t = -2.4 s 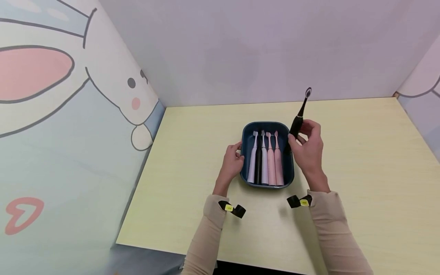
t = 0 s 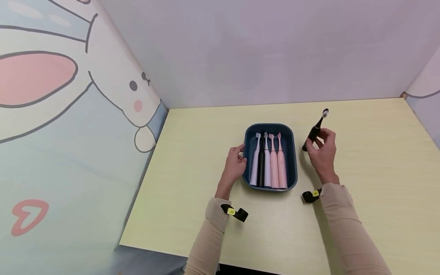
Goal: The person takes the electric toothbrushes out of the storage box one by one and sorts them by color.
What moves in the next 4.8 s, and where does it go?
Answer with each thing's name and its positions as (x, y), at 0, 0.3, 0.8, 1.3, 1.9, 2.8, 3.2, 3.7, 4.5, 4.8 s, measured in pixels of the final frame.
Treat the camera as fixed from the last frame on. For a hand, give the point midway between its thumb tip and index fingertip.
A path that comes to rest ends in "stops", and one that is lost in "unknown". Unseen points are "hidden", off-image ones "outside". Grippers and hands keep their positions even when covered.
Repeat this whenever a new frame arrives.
right hand: (317, 134) (317, 134) (318, 134) (333, 133) (328, 135) (295, 139) (286, 145) (278, 153) (268, 159) (267, 159)

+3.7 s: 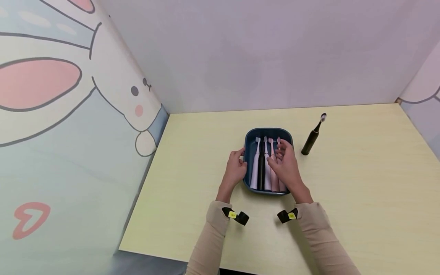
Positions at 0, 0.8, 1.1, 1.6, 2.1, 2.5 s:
right hand: (277, 149) (268, 156) (266, 156) (263, 156) (259, 158) (257, 157)

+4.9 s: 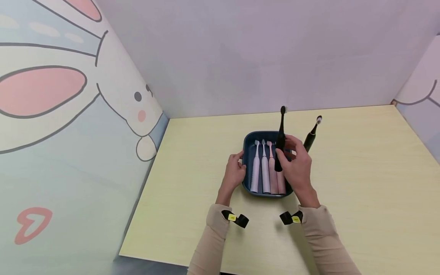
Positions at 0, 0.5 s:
black electric toothbrush: (280, 141) (298, 140)
right hand: (283, 143) (300, 143)

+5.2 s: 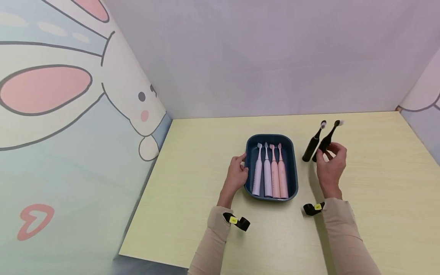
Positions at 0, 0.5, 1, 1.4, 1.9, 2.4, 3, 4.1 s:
lavender electric toothbrush: (258, 169) (258, 169) (258, 169) (258, 169) (258, 169) (256, 170) (255, 169) (262, 159)
right hand: (329, 146) (336, 147) (329, 151) (293, 157) (264, 164) (258, 168) (256, 170) (263, 158)

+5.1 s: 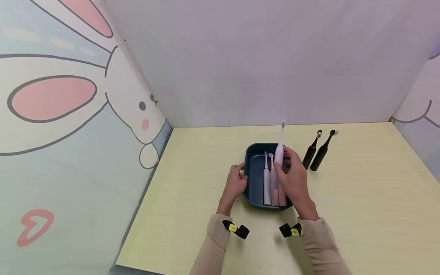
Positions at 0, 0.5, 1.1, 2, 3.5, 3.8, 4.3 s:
lavender electric toothbrush: (278, 156) (296, 154) (316, 158) (311, 166) stops
right hand: (281, 156) (300, 155) (321, 159) (316, 167) (313, 168) (317, 168) (316, 171)

